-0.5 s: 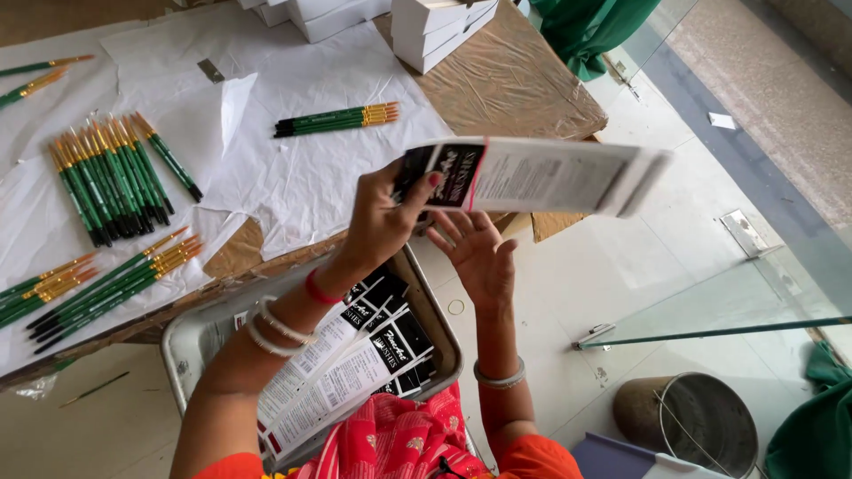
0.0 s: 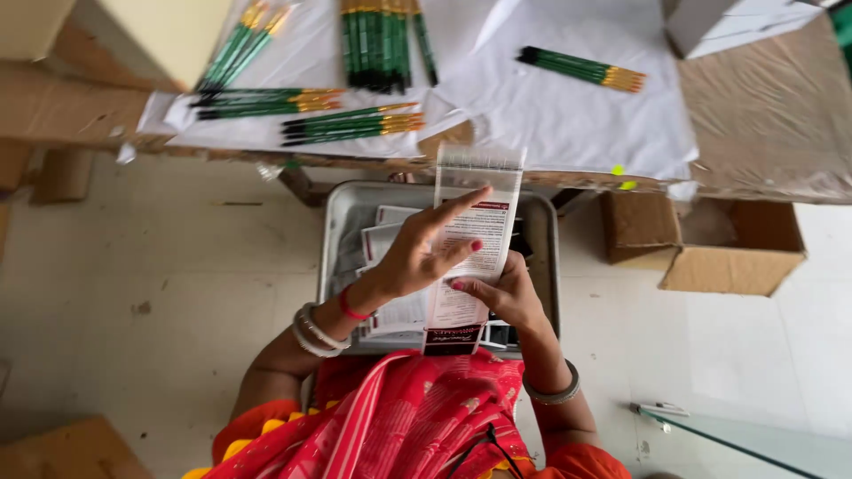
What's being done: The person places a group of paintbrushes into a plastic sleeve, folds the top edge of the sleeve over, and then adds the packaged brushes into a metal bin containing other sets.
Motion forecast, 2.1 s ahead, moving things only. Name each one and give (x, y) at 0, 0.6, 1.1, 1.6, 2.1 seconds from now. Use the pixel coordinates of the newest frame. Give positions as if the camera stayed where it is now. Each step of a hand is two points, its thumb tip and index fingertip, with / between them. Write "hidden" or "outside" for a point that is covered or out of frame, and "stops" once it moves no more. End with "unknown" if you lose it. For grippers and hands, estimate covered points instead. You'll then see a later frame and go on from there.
printed plastic brush sleeve: (469, 250) (434, 280) (428, 255) (439, 247) (438, 221)
bunch of green paintbrushes: (582, 69) (582, 69) (576, 70) (651, 82) (515, 115)
left hand: (476, 246)/(480, 190) (432, 277)/(436, 254) (424, 249)/(427, 231) (432, 239)/(445, 210) (439, 208)/(445, 198)
right hand: (461, 280)/(462, 251) (472, 207)/(466, 221) (571, 85)/(581, 67) (631, 77)/(611, 113) (486, 115)/(493, 134)

